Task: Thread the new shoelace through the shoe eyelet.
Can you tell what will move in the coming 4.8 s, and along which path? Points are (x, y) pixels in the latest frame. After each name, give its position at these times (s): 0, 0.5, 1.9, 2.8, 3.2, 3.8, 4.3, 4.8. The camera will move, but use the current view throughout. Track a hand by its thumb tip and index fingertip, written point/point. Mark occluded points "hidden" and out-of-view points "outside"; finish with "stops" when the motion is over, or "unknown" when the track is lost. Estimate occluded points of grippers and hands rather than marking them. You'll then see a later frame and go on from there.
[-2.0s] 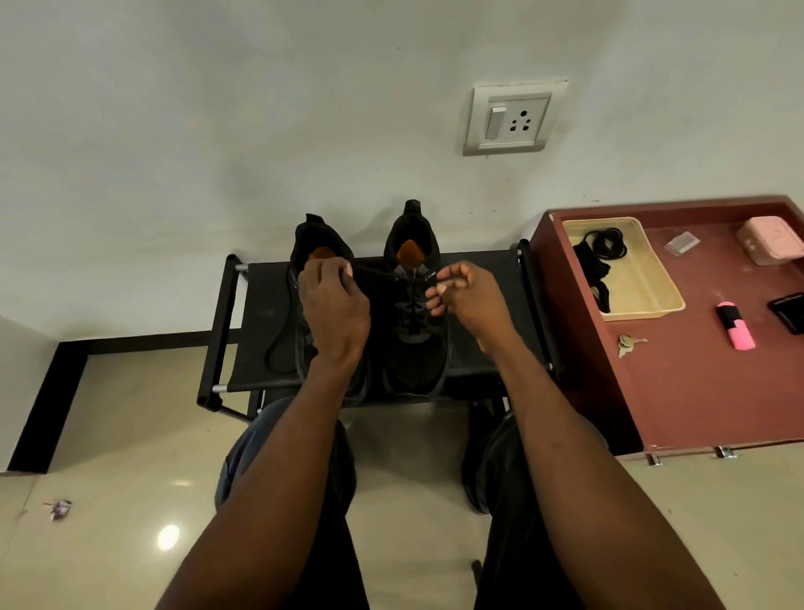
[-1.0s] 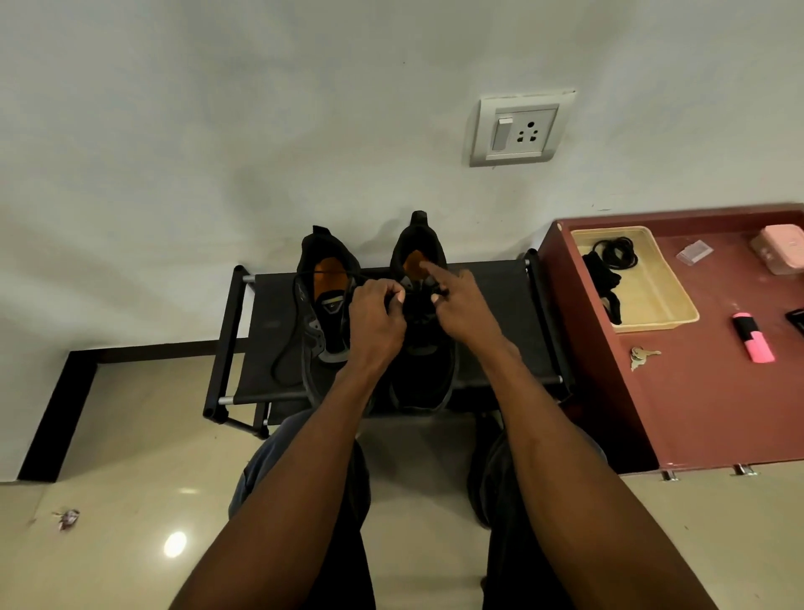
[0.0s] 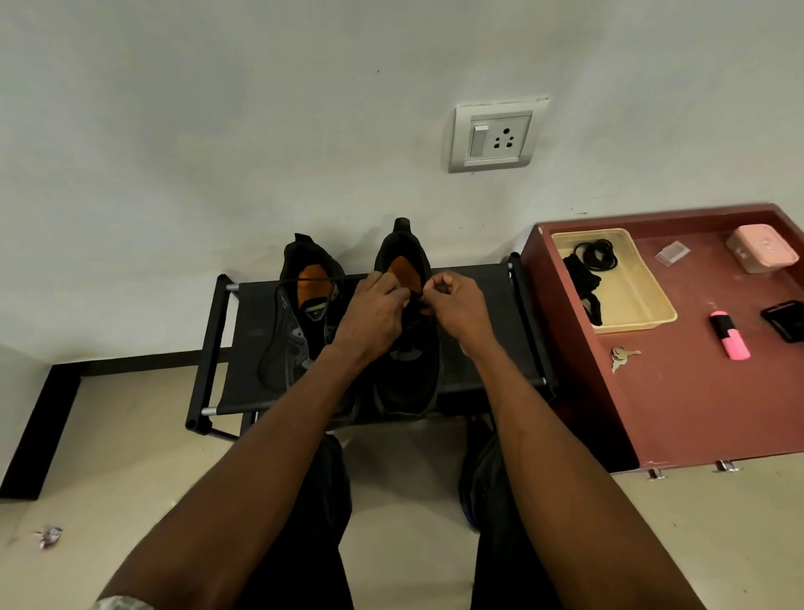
black shoelace: (416, 297) (417, 300) (444, 257) (442, 251) (445, 246) (402, 307) (404, 309) (407, 322)
left hand: (398, 303)/(400, 303) (410, 300)/(415, 305) (412, 322)/(406, 275) (412, 322)/(405, 274) (414, 322)/(407, 276) (388, 306)/(381, 321) (375, 297)/(370, 320) (399, 327)/(404, 343)
right hand: (428, 294)/(426, 297) (424, 293)/(429, 288) (521, 176)/(528, 177) (493, 179)/(500, 189) (488, 173)/(490, 189) (414, 308)/(419, 295) (430, 299)/(432, 309) (413, 291)/(419, 308)

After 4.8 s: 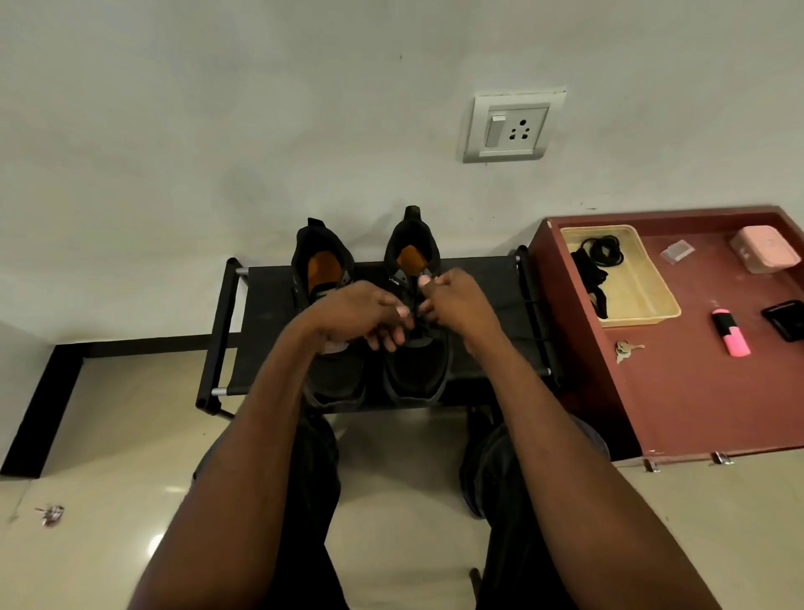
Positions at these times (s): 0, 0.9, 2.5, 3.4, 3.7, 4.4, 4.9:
black shoelace: (416, 308) (412, 285) (430, 283) (430, 285) (421, 284) (437, 286) (434, 250)
black sneaker with orange insole: (416, 314) (416, 314) (416, 312) (414, 312) (415, 313) (434, 304) (409, 317)
left hand: (409, 312)/(413, 328) (331, 282)/(326, 261) (408, 271)/(413, 269) (417, 294)/(423, 265) (418, 304)/(412, 278) (415, 276)/(410, 289) (393, 267)/(390, 283)
right hand: (422, 278)/(427, 294) (469, 260)/(463, 252) (446, 277)/(445, 276) (442, 289)/(436, 299) (427, 276)/(429, 291) (447, 276)/(440, 277) (470, 228)/(462, 228)

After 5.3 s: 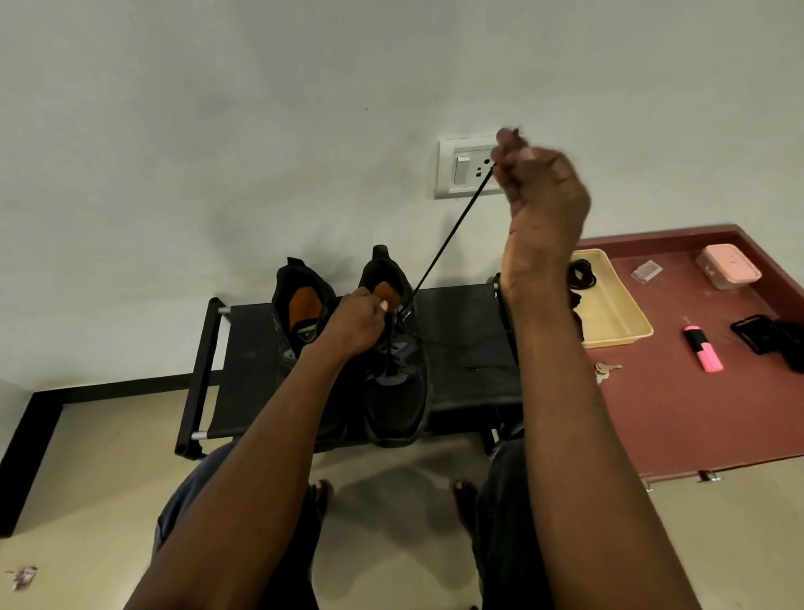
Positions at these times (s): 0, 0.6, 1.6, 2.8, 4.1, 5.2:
black shoelace: (442, 249) (412, 300) (425, 272) (384, 296) (391, 310) (386, 320)
left hand: (380, 302)/(373, 320) (384, 305)/(377, 315) (387, 308)/(382, 316) (362, 299)/(383, 313) (366, 308)/(372, 308) (365, 326)/(374, 325)
right hand: (512, 157)/(511, 155) (429, 289)/(428, 302) (464, 230)/(452, 232) (399, 287)/(394, 292) (390, 313)/(384, 312) (396, 307)/(387, 315)

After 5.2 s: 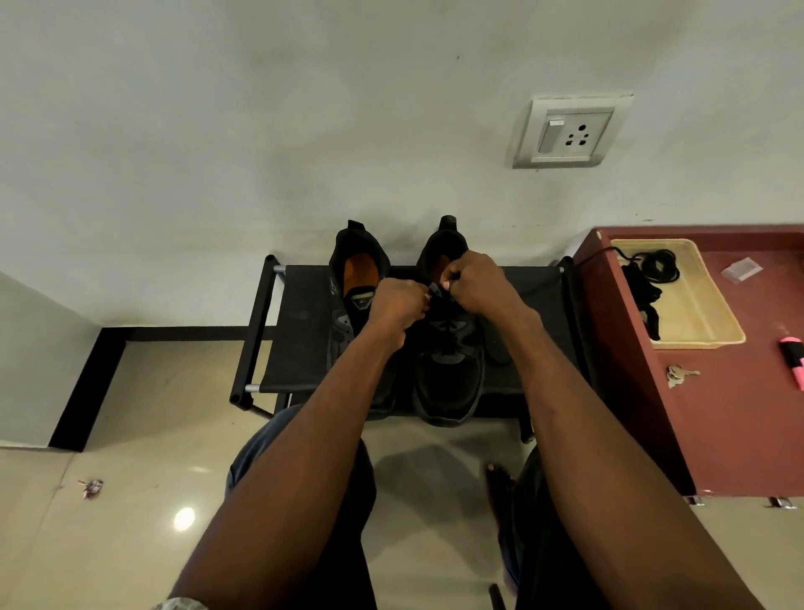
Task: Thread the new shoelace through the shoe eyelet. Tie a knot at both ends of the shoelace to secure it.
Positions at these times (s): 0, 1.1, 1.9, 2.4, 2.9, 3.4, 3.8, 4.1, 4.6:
black shoelace: (436, 296) (434, 294) (410, 279) (428, 294) (409, 245) (412, 220) (440, 296) (446, 305) (446, 290)
left hand: (420, 300)/(430, 299) (431, 299)/(433, 299) (363, 238)/(326, 212) (428, 308)/(423, 286) (385, 208)/(394, 220) (381, 143)/(387, 181) (349, 230)/(337, 184) (425, 296)/(415, 296) (389, 247)/(397, 260)
right hand: (453, 283)/(444, 291) (442, 291)/(438, 283) (437, 305)/(440, 271) (438, 306)/(431, 264) (439, 306)/(433, 262) (435, 308)/(438, 267) (461, 305)/(469, 263) (474, 308)/(483, 314) (506, 257)/(506, 271)

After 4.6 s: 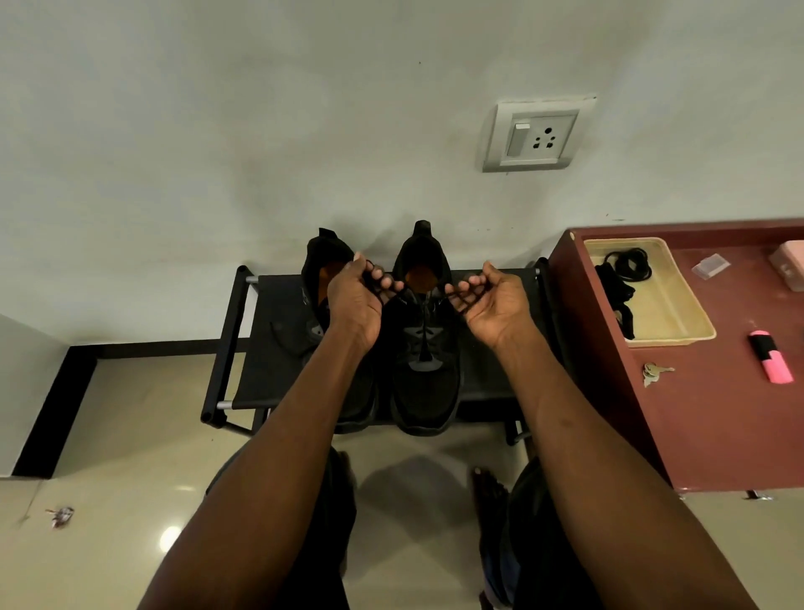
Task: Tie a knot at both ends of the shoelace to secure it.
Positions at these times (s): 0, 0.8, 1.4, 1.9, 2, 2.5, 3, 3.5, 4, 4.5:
black shoelace: (423, 298) (424, 301) (428, 300) (471, 253) (486, 207) (469, 99) (455, 76) (448, 22) (434, 22) (418, 10)
left hand: (364, 256)/(372, 270) (356, 253)/(359, 270) (374, 284)/(379, 299) outside outside outside outside outside outside outside
right hand: (482, 263)/(482, 277) (487, 280)/(498, 278) (478, 269)/(476, 280) outside outside outside outside outside (414, 275)/(434, 282) (413, 305)/(440, 302)

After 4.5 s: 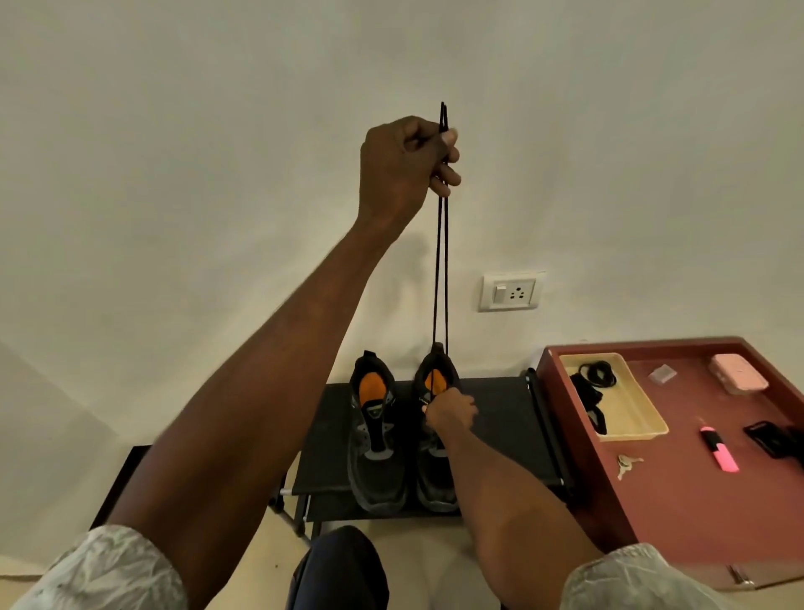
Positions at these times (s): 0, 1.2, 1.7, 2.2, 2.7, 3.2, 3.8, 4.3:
black shoelace: (441, 270) (437, 274) (459, 301) (452, 287) (446, 289) (450, 298) (464, 312) (444, 305)
left hand: (446, 138)/(448, 150) (443, 150)/(438, 158) (437, 165)/(439, 167) (449, 199)/(438, 174) (450, 197)/(444, 195) (450, 218)/(443, 210) (444, 229)/(435, 245) (445, 197)/(454, 215)
right hand: (434, 405)/(453, 402) (452, 287)/(443, 287) (463, 182)/(468, 190) (446, 162)/(461, 160) (460, 167)/(455, 148) (490, 172)/(474, 188) (465, 224)/(474, 198) (459, 198)/(459, 222)

